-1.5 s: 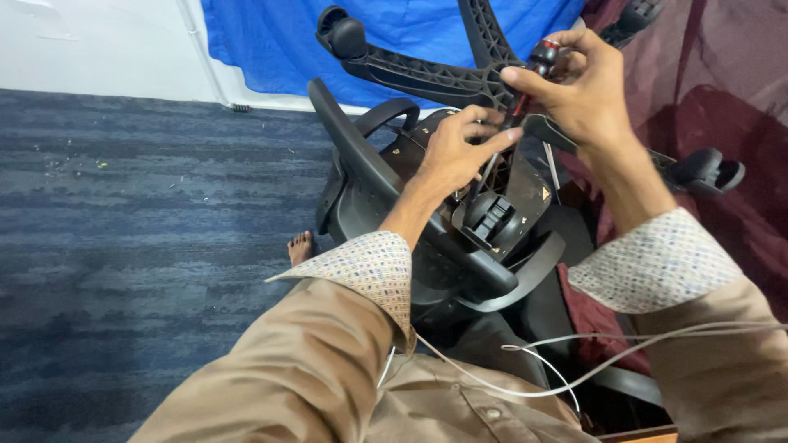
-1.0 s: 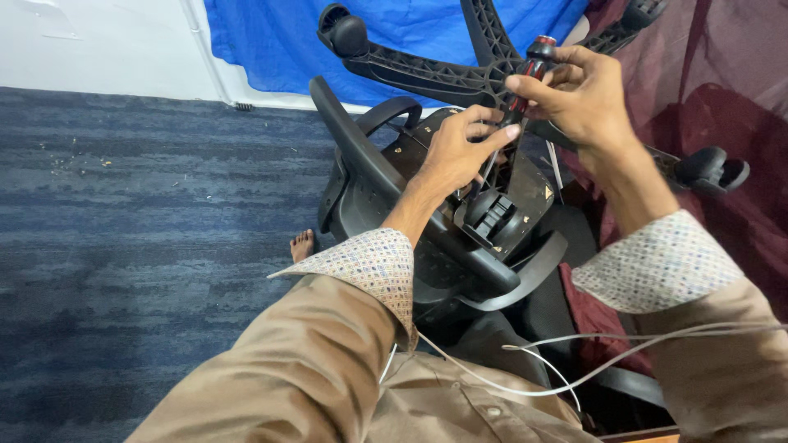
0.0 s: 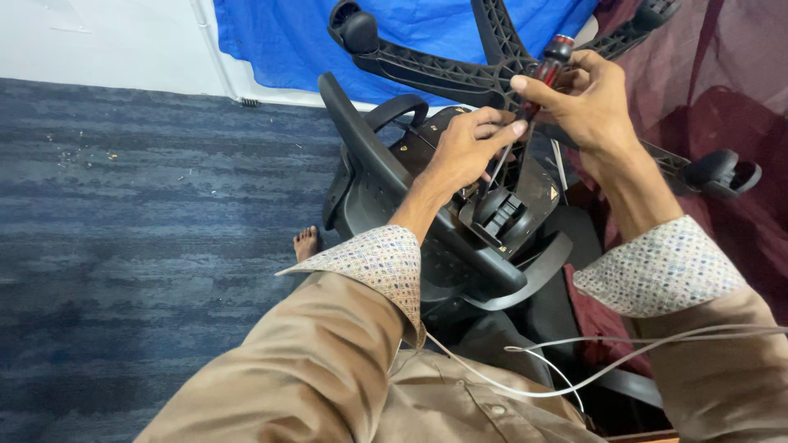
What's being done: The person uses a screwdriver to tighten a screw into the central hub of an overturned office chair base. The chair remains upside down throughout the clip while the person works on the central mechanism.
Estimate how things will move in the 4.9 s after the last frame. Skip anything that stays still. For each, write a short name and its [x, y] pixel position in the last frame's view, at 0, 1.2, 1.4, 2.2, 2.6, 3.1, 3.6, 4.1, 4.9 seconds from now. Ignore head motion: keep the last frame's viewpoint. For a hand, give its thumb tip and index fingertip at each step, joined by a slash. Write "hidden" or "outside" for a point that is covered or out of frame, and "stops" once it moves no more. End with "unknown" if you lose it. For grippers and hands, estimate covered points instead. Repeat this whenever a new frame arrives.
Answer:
red and black screwdriver: [529, 105] [517, 105] [523, 106] [517, 102] [514, 106] [515, 104] [554, 89] [520, 114] [517, 112]
left hand: [520, 127]/[515, 123] [506, 120]/[508, 127] [520, 134]/[503, 123] [506, 117]/[508, 120] [507, 120]/[503, 120] [505, 121]/[508, 137] [482, 172]/[471, 175] [500, 165]/[480, 158] [516, 139]/[493, 153]
right hand: [522, 82]/[543, 65] [536, 73]/[536, 45] [511, 77]/[533, 58] [533, 71]/[523, 57] [532, 65]/[525, 58] [530, 71]/[521, 58] [575, 56]/[570, 49] [522, 93]/[537, 72] [512, 73]/[523, 59]

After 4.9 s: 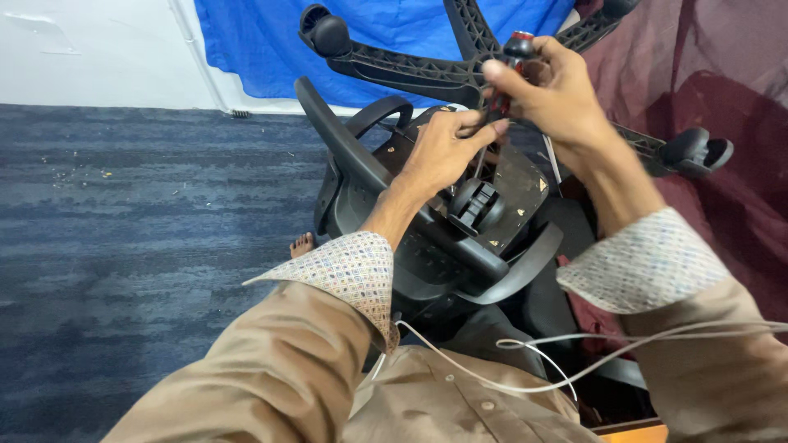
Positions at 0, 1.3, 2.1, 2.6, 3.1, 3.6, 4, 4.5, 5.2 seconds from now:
left hand: [500, 131]/[479, 147] [498, 120]/[499, 128] [497, 117]/[503, 121] [499, 118]/[506, 120] [498, 116]/[497, 121] [495, 123]/[492, 120] [497, 130]/[485, 124] [498, 132]/[483, 121] [497, 125]/[500, 136]
right hand: [489, 65]/[501, 50] [490, 78]/[492, 53] [491, 68]/[498, 44] [493, 66]/[495, 54] [491, 72]/[503, 48] [488, 76]/[504, 51] [488, 85]/[512, 68] [486, 96]/[500, 76] [511, 89]/[503, 58]

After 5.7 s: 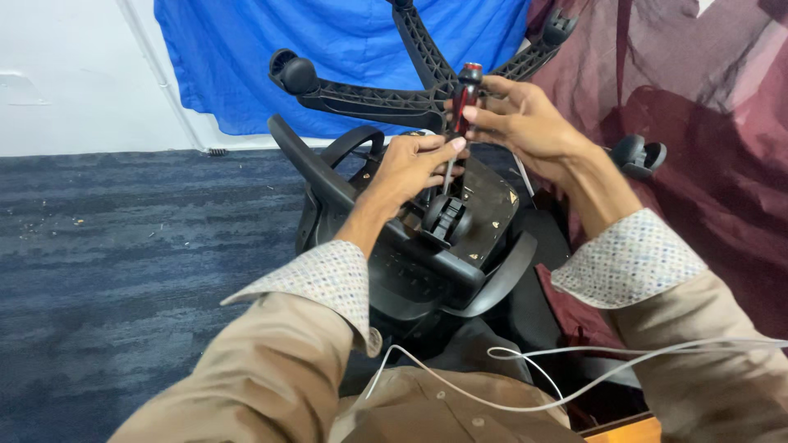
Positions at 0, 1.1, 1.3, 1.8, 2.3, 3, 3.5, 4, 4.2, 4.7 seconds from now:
left hand: [460, 142]/[464, 147] [459, 147]/[449, 139] [457, 148]/[451, 140] [458, 143]/[456, 151] [458, 142]/[453, 139] [453, 140]/[463, 148] [455, 138]/[468, 147] [448, 134]/[461, 149] [458, 140]/[449, 139] [461, 142]/[449, 136]
right hand: [471, 113]/[464, 81] [457, 122]/[466, 108] [468, 116]/[463, 90] [463, 110]/[458, 93] [456, 115]/[459, 98] [454, 108]/[452, 93] [458, 106]/[452, 89] [463, 100]/[459, 83] [447, 107]/[460, 96] [444, 104]/[457, 93]

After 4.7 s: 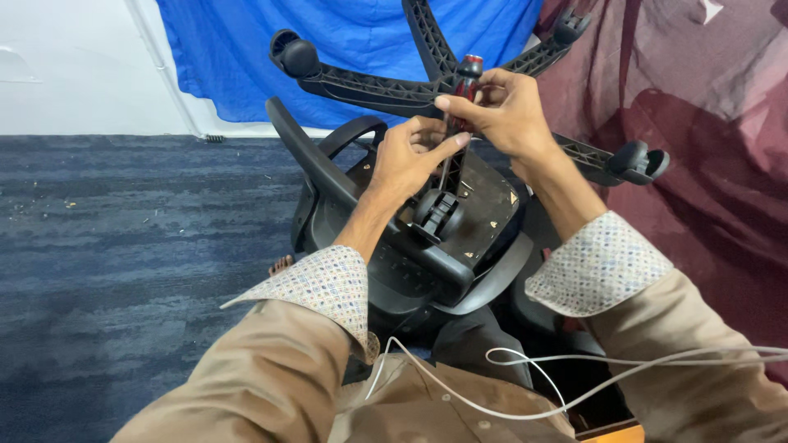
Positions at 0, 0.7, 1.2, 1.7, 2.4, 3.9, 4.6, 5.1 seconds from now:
right hand: [443, 100]/[456, 89] [445, 98]/[459, 80] [445, 106]/[457, 81] [463, 103]/[458, 100] [447, 110]/[463, 99] [454, 116]/[470, 96] [459, 100]/[458, 92] [454, 101]/[455, 93]

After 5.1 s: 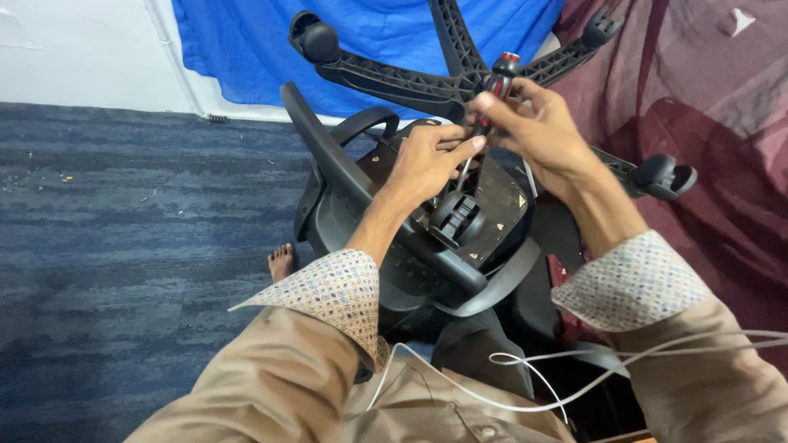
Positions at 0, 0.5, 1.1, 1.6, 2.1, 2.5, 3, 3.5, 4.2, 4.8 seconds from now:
left hand: [480, 141]/[475, 142] [481, 139]/[477, 146] [476, 136]/[465, 154] [474, 126]/[476, 139] [472, 129]/[473, 131] [478, 133]/[470, 131] [485, 135]/[469, 137] [489, 140]/[468, 130] [471, 132]/[470, 138] [478, 134]/[484, 147]
right hand: [485, 101]/[485, 93] [475, 100]/[491, 72] [488, 100]/[485, 71] [484, 99]/[481, 69] [480, 97]/[481, 72] [470, 106]/[483, 82] [463, 103]/[483, 85] [464, 101]/[486, 86] [478, 106]/[480, 84] [475, 105]/[477, 86]

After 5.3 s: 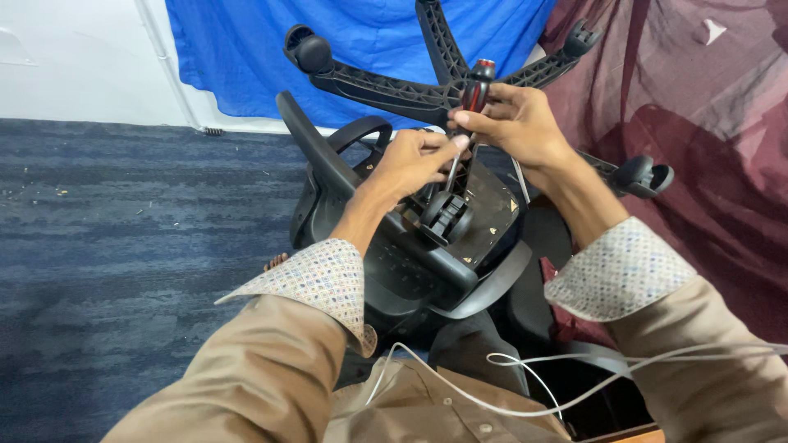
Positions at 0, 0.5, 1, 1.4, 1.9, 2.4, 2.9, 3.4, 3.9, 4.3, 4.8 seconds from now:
red and black screwdriver: [468, 124] [465, 126] [473, 124] [493, 128] [478, 129] stops
left hand: [465, 141]/[465, 154] [469, 146]/[455, 167] [472, 164]/[464, 154] [446, 194]/[451, 162] [480, 152]/[474, 140] [472, 144]/[470, 143] [473, 145]/[475, 146] [473, 146]/[478, 154] [472, 146]/[476, 146] [478, 150]/[465, 146] [472, 144]/[462, 140]
right hand: [461, 114]/[465, 96] [461, 116]/[461, 98] [473, 109]/[474, 92] [497, 105]/[499, 97] [470, 115]/[489, 91] [471, 115]/[487, 98] [473, 116]/[488, 98] [473, 113]/[489, 97] [466, 120]/[487, 103] [466, 123]/[484, 111] [475, 123]/[478, 104]

